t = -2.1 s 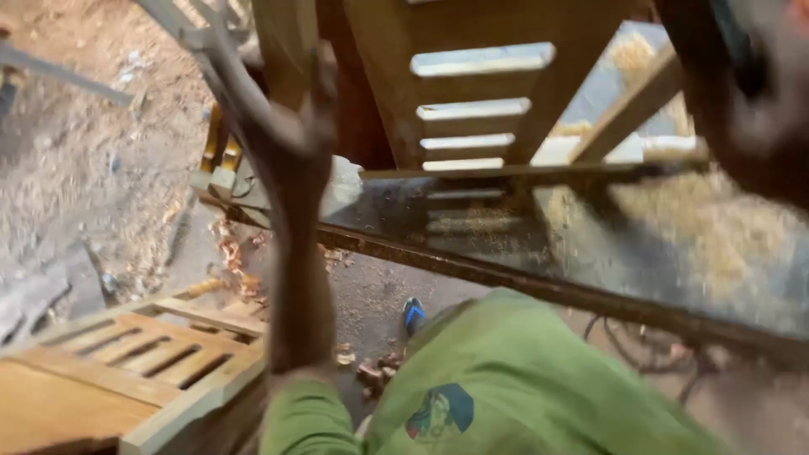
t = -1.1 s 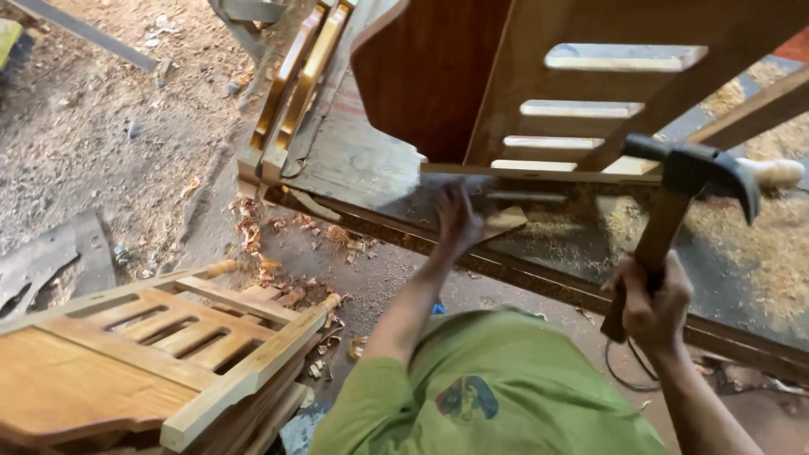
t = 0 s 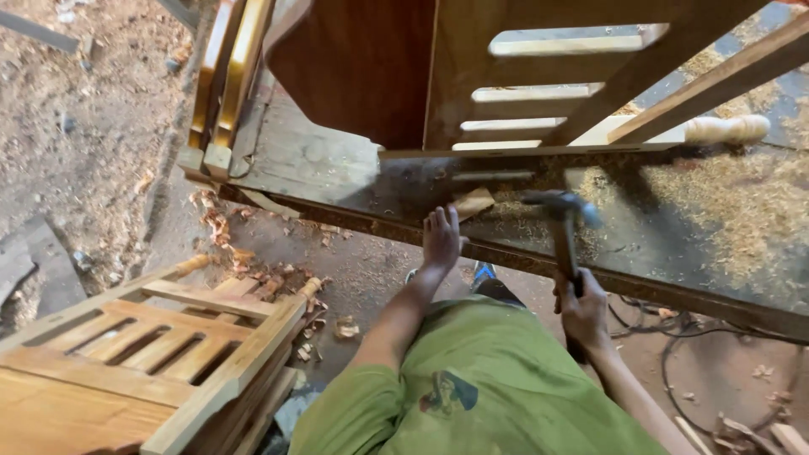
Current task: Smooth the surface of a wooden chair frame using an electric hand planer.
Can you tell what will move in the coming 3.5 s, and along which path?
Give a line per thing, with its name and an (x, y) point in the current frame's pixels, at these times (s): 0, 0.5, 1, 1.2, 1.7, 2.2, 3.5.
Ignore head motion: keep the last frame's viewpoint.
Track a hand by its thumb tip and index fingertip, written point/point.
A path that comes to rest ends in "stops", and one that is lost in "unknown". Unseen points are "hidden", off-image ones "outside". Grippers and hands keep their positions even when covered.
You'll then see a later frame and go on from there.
claw hammer: (566, 253) (620, 183) (613, 173) (612, 176) (608, 178) (620, 175) (353, 53)
small wooden block: (468, 206) (388, 209) hidden hidden hidden hidden (291, 95)
left hand: (466, 243)/(446, 206) (405, 238)/(390, 233) (264, 61)/(244, 41) (262, 64)/(239, 38) (272, 74)/(252, 59) unknown
right hand: (563, 274)/(560, 275) (604, 186)/(601, 189) (592, 177)/(599, 180) (594, 179)/(596, 181) (590, 195)/(594, 192) (593, 182)/(602, 190) (496, 44)/(533, 41)

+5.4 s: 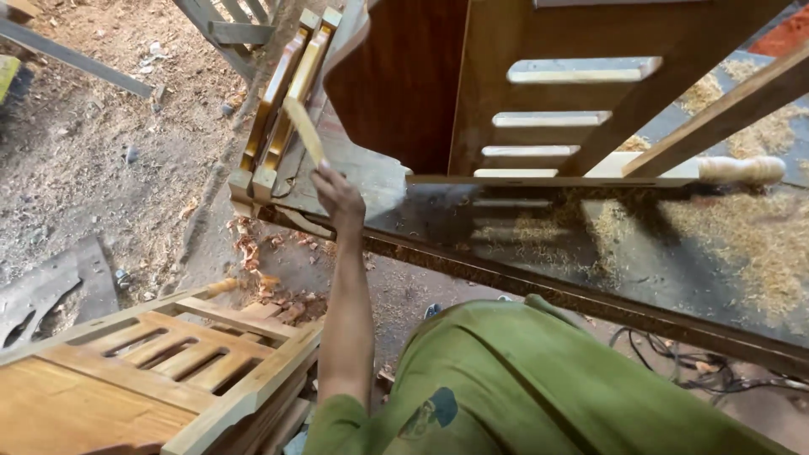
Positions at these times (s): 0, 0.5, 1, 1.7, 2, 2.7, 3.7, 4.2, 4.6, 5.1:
claw hammer: hidden hidden (286, 99) (303, 122) (616, 289) (769, 300) hidden hidden hidden hidden
small wooden block: (306, 133) (333, 117) (347, 119) (337, 173) (485, 274) (670, 269) hidden hidden hidden hidden
slatted chair frame with dark red top panel: (537, 88) (537, 88) (537, 88) (537, 88) (537, 88) (537, 88) (542, 108) (413, 129) (339, 136) (247, 116)
left hand: (326, 168)/(331, 169) (351, 151)/(354, 163) (357, 147)/(358, 159) (371, 209)/(378, 200) (473, 288)/(457, 276) (624, 279)/(615, 248) (349, 132)/(366, 136) (282, 247)/(291, 231) (299, 245)/(312, 250) (248, 254)/(265, 253)

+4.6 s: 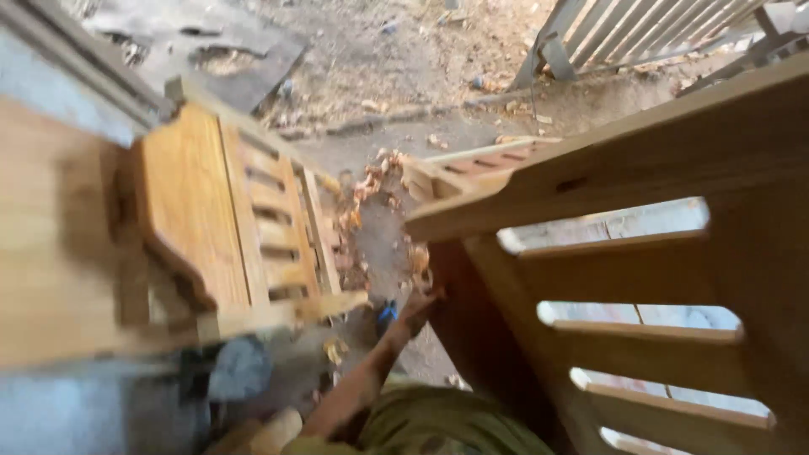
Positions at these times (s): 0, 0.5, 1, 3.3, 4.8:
slatted chair frame with dark red top panel: (594, 284) (570, 202) (507, 172) (483, 152) (508, 116)
left hand: (446, 278)/(446, 289) (429, 258)/(429, 262) (416, 241)/(399, 257) (444, 189)/(443, 197) (449, 153)/(432, 148)

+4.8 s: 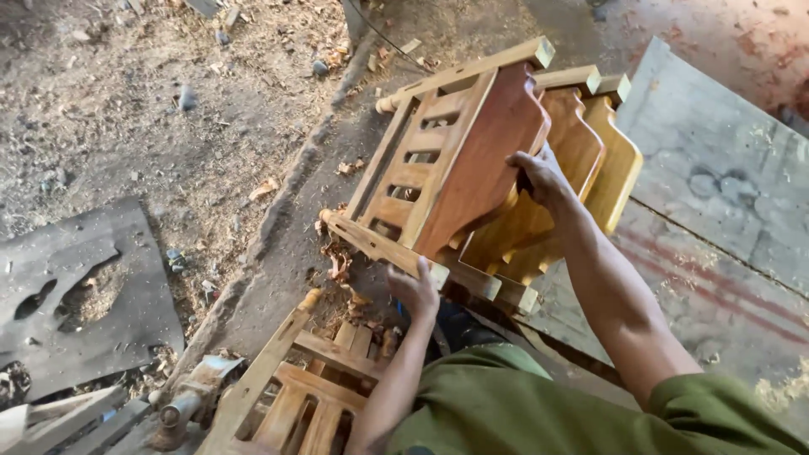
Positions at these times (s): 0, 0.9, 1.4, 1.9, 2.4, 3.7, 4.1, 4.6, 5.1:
slatted chair frame with dark red top panel: (442, 164) (476, 177) stops
left hand: (432, 260)/(408, 264) (441, 285)/(435, 284) (506, 429)/(488, 432) outside/(506, 454) (509, 440)/(499, 444) (733, 406)/(726, 376) (762, 403)/(717, 378) (755, 395)/(702, 377) (731, 396)/(687, 373)
right hand: (509, 160)/(521, 145) (557, 321)/(565, 322) (637, 366)/(636, 370) (635, 371)/(630, 364) (697, 415)/(702, 424) outside outside outside outside

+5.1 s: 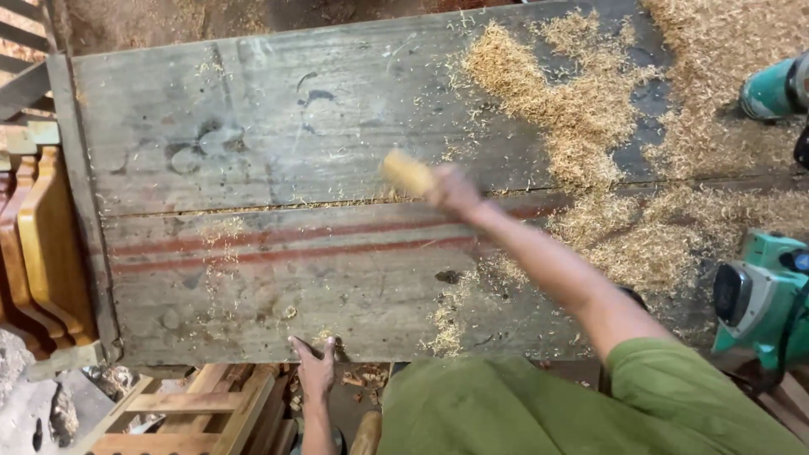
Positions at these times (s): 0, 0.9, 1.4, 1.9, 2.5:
small wooden block: (412, 174) (578, 198) hidden hidden hidden
left hand: (331, 339)/(290, 336) (339, 336)/(307, 331) (407, 378)/(404, 377) outside outside
right hand: (435, 188)/(436, 193) (571, 226)/(583, 221) unknown

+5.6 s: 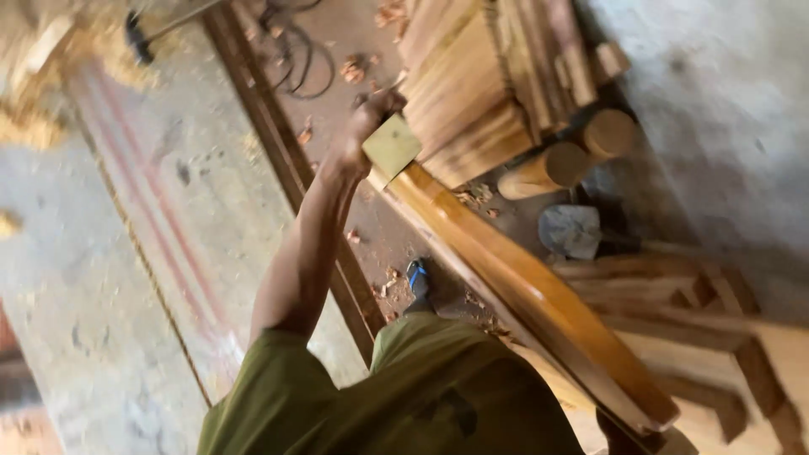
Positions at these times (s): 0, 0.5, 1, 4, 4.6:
slatted chair frame with honey-colored top panel: (525, 291) (563, 237) (592, 241) (147, 226) (184, 241)
left hand: (400, 92)/(398, 105) (350, 133)/(360, 139) (363, 266)/(376, 279) outside (147, 395)/(166, 386)

